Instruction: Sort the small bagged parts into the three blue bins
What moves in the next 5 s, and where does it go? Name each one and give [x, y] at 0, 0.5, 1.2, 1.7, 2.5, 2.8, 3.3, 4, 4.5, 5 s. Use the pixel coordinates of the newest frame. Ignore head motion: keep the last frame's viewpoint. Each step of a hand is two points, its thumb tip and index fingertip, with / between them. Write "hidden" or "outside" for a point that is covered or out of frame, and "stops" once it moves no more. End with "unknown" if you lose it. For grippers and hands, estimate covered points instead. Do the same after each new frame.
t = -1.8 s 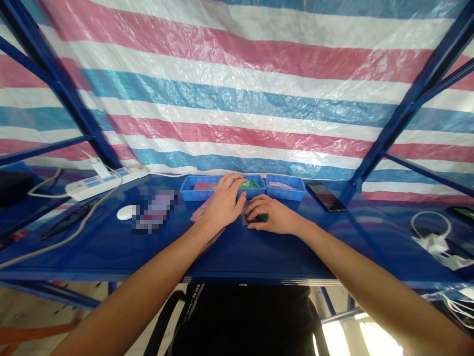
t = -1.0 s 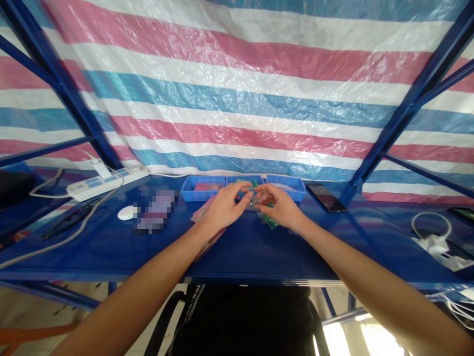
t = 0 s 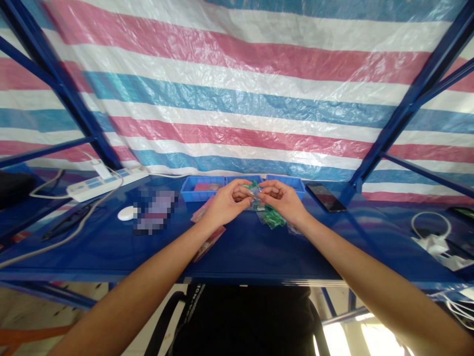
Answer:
small clear parts bag: [256, 195] [255, 195] [256, 195] [252, 193] [257, 197] [252, 195] [269, 181] hidden hidden [278, 181]
left hand: [255, 200]/[252, 185] [257, 201]/[255, 186] [256, 198]/[253, 187] [253, 192]/[253, 191] [257, 201]/[259, 194] [251, 194]/[249, 185] [254, 208]/[256, 203] [246, 204]/[254, 202] [248, 202]/[254, 197] [248, 198]/[252, 187]
right hand: [259, 197]/[260, 188] [257, 205]/[258, 192] [259, 201]/[261, 191] [260, 195]/[260, 188] [260, 193]/[258, 192] [260, 194]/[258, 195] [270, 188]/[267, 179] [260, 200]/[256, 189] [257, 200]/[254, 187] [274, 183]/[273, 175]

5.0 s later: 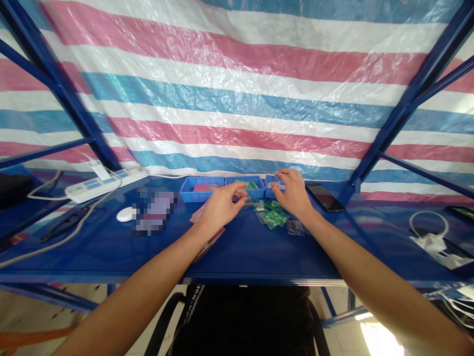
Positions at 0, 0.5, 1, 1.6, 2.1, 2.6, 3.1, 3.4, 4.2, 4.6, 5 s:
small clear parts bag: [247, 199] [253, 195] [253, 196] [252, 197] [253, 193] [253, 192] [253, 197] [254, 198] [258, 201] [257, 200] [256, 197]
left hand: [247, 198]/[251, 188] [252, 196]/[250, 186] [252, 201]/[253, 184] [249, 206]/[258, 188] [252, 202]/[254, 181] [253, 202]/[257, 185] [252, 201]/[257, 196] [251, 199]/[254, 197] [257, 203]/[259, 194] [258, 207]/[262, 192] [253, 198]/[256, 197]
right hand: [273, 183]/[272, 175] [257, 200]/[255, 191] [254, 203]/[253, 194] [255, 209]/[251, 197] [257, 203]/[256, 189] [258, 196]/[260, 186] [259, 197]/[257, 186] [258, 195]/[255, 197] [258, 205]/[261, 203] [260, 197]/[262, 198] [259, 193]/[258, 196]

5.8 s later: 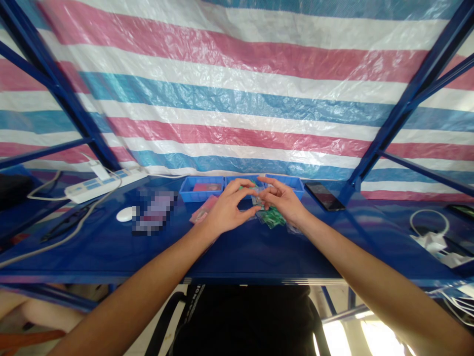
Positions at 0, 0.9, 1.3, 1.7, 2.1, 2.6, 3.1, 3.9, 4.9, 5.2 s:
small clear parts bag: [258, 199] [262, 188] [277, 183] hidden hidden hidden hidden hidden hidden hidden
left hand: [258, 206]/[260, 195] [256, 202]/[257, 188] [257, 218]/[264, 208] [251, 209]/[259, 206] [255, 198]/[257, 194] [258, 205]/[258, 196] [256, 199]/[254, 188] [256, 200]/[257, 199] [253, 209]/[255, 198] [254, 210]/[257, 199]
right hand: [260, 196]/[257, 181] [263, 193]/[265, 195] [284, 180]/[280, 180] [274, 186]/[274, 185] [261, 202]/[259, 193] [258, 201]/[258, 192] [258, 203]/[261, 193] [255, 207]/[258, 198] [255, 210]/[257, 199] [255, 212]/[258, 199]

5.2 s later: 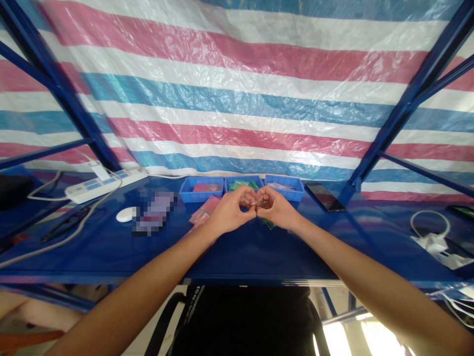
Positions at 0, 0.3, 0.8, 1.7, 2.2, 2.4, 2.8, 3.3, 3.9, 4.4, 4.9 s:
small clear parts bag: [256, 201] [257, 200] [271, 184] hidden hidden hidden hidden hidden hidden hidden hidden
clear bag with small metal parts: [294, 228] [294, 228] [294, 228] [293, 225] [265, 201] [258, 204] [256, 197] [254, 197] [254, 191] [255, 195] [254, 196]
left hand: [254, 211]/[257, 199] [253, 206]/[254, 196] [259, 212]/[264, 202] [260, 223]/[264, 217] [263, 211]/[265, 202] [259, 205]/[261, 197] [256, 203]/[256, 191] [256, 205]/[254, 191] [253, 196]/[251, 189] [253, 200]/[254, 191] [252, 195]/[254, 196]
right hand: [255, 212]/[258, 200] [255, 210]/[257, 200] [274, 187]/[269, 184] [297, 234]/[298, 224] [270, 209]/[268, 205] [260, 211]/[260, 208] [260, 200]/[259, 200] [257, 201]/[256, 200] [257, 199]/[257, 198] [260, 194]/[263, 186] [258, 194]/[256, 197]

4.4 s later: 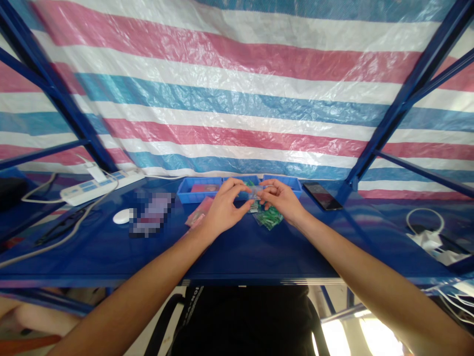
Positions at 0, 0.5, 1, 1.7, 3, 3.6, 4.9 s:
pale green parts bag: hidden hidden hidden hidden [254, 204] [256, 200] [256, 192]
left hand: [251, 200]/[252, 191] [250, 195]/[252, 196] [254, 205]/[258, 195] [253, 199]/[252, 201] [245, 208]/[251, 207] [254, 202]/[254, 189] [255, 200]/[252, 188]
right hand: [258, 194]/[261, 186] [256, 195]/[254, 197] [257, 193]/[263, 202] [260, 192]/[262, 196] [264, 202]/[257, 202] [257, 208]/[257, 200] [258, 202]/[258, 190]

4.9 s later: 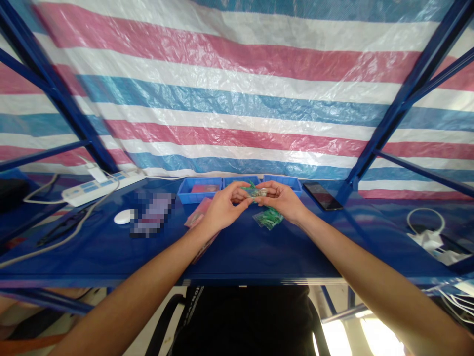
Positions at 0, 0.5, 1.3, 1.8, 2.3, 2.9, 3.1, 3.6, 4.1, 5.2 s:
pale green parts bag: [256, 192] [256, 192] [248, 192] [252, 191] [253, 191] [252, 190] [252, 191] [278, 171] [257, 177] [250, 184]
left hand: [254, 200]/[252, 188] [255, 201]/[253, 186] [253, 198]/[252, 191] [254, 200]/[250, 185] [252, 197]/[246, 186] [250, 195]/[250, 191] [252, 197]/[248, 182] [257, 212]/[260, 209] [261, 228]/[266, 218] [261, 227]/[266, 217]
right hand: [257, 202]/[258, 190] [258, 201]/[259, 189] [255, 203]/[255, 194] [255, 200]/[258, 196] [257, 196]/[259, 194] [261, 189]/[261, 198] [257, 196]/[261, 199] [281, 171]/[285, 182] [263, 180]/[264, 183] [261, 189]/[259, 188]

